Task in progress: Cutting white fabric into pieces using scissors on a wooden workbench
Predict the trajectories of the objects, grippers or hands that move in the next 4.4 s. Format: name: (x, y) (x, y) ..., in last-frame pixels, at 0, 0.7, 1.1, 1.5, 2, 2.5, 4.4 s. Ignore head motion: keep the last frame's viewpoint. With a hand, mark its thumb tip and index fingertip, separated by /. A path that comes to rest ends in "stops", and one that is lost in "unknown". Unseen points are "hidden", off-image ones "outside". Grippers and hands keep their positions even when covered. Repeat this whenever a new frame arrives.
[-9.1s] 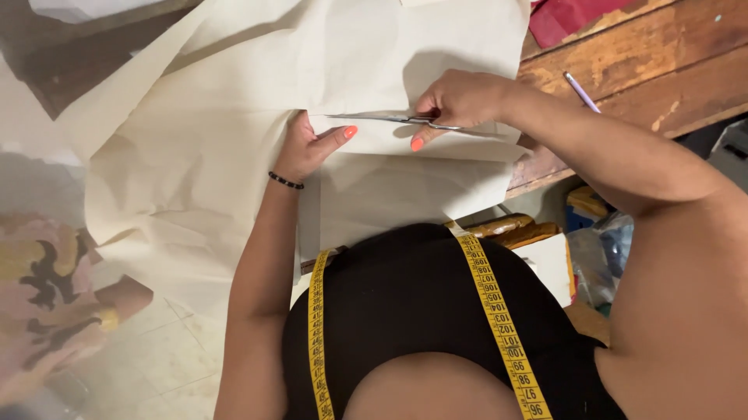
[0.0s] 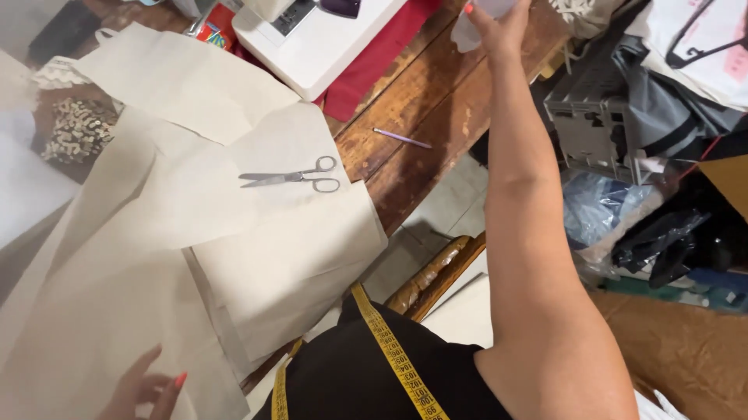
small white pattern piece: (479, 23) (461, 25) (461, 25) (461, 25) hidden hidden hidden
left hand: (181, 377)/(159, 346) (155, 391)/(132, 371) (230, 305)/(217, 286) (240, 325)/(222, 301) (238, 299)/(235, 276) (248, 293)/(242, 255) unknown
right hand: outside (380, 149)/(388, 137) (316, 243)/(304, 229) (305, 252)/(296, 229) (333, 282)/(313, 251) (360, 224)/(346, 215) unknown

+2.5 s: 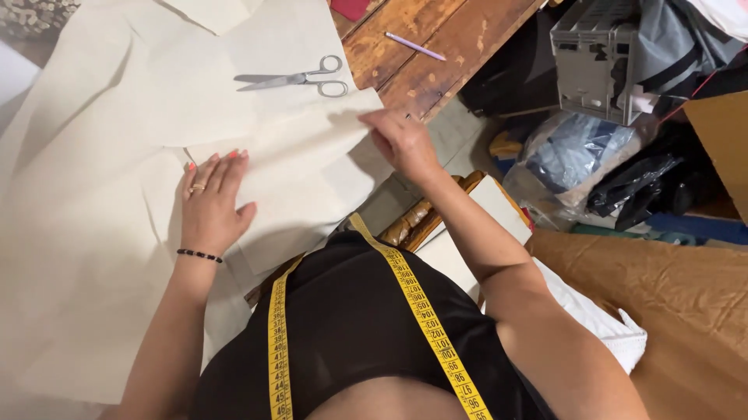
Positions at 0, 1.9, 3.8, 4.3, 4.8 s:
large cream fabric sheet: (105, 187) hidden hidden hidden outside
cut rectangle of cream fabric: (298, 181) hidden (375, 141) (393, 119) (402, 130)

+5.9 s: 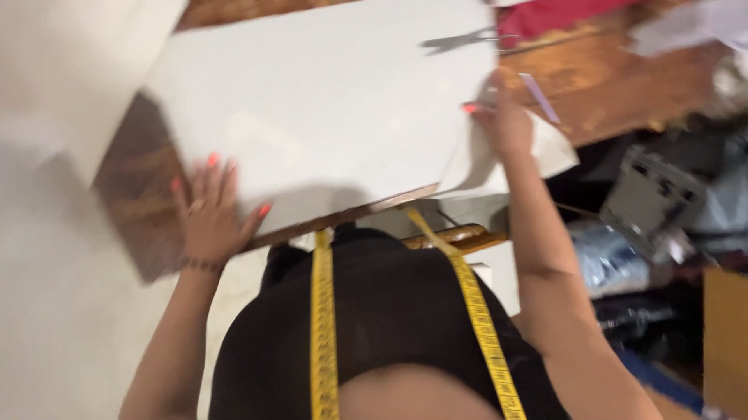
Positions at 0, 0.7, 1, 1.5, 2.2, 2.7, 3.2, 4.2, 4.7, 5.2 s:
cut rectangle of cream fabric: (514, 157) (405, 330) (344, 326) (293, 142) (295, 164) (299, 194) (303, 171) (311, 124) (318, 133) (315, 137)
white rectangular sheet: (327, 111) (468, 114) stops
left hand: (267, 208)/(232, 164) (341, 277)/(352, 243) (195, 314)/(196, 265) (204, 148)/(191, 128) (204, 166)/(194, 132) (210, 184)/(200, 159) (285, 289)/(293, 253) (200, 120)/(175, 98) (208, 124)/(191, 118) (195, 134)/(194, 125)
right hand: (475, 110)/(500, 77) outside/(482, 394) (566, 335)/(560, 344) (384, 24)/(383, 26) (372, 104)/(384, 104) (378, 173)/(386, 150) unknown

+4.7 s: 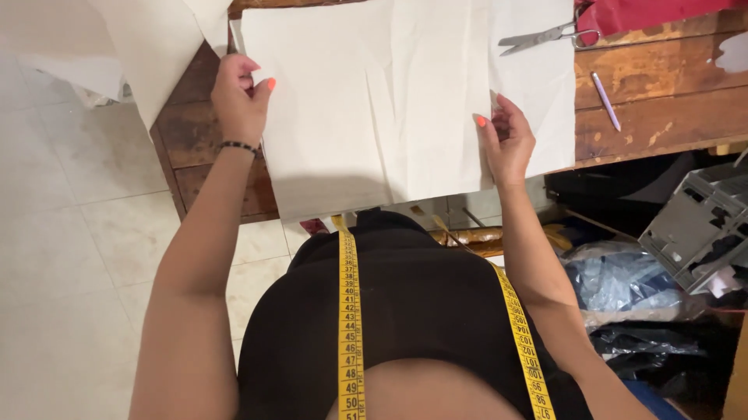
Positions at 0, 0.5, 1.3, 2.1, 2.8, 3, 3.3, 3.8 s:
cut rectangle of cream fabric: (374, 105) (369, 109) (371, 124) (370, 116) (352, 143) (357, 151) (358, 153) (360, 129)
left hand: (268, 81)/(253, 72) (253, 90)/(254, 81) (259, 86)/(236, 76) (267, 106)/(237, 82) (265, 168)/(236, 155) (255, 170)/(236, 160) (289, 199)/(280, 178) (284, 216)/(285, 198)
right hand: (479, 119)/(497, 100) (482, 110)/(496, 96) (480, 113)/(495, 98) (485, 134)/(498, 117) (466, 155)/(479, 146) (465, 157)/(479, 145) (468, 159)/(479, 146) (471, 162)/(481, 145)

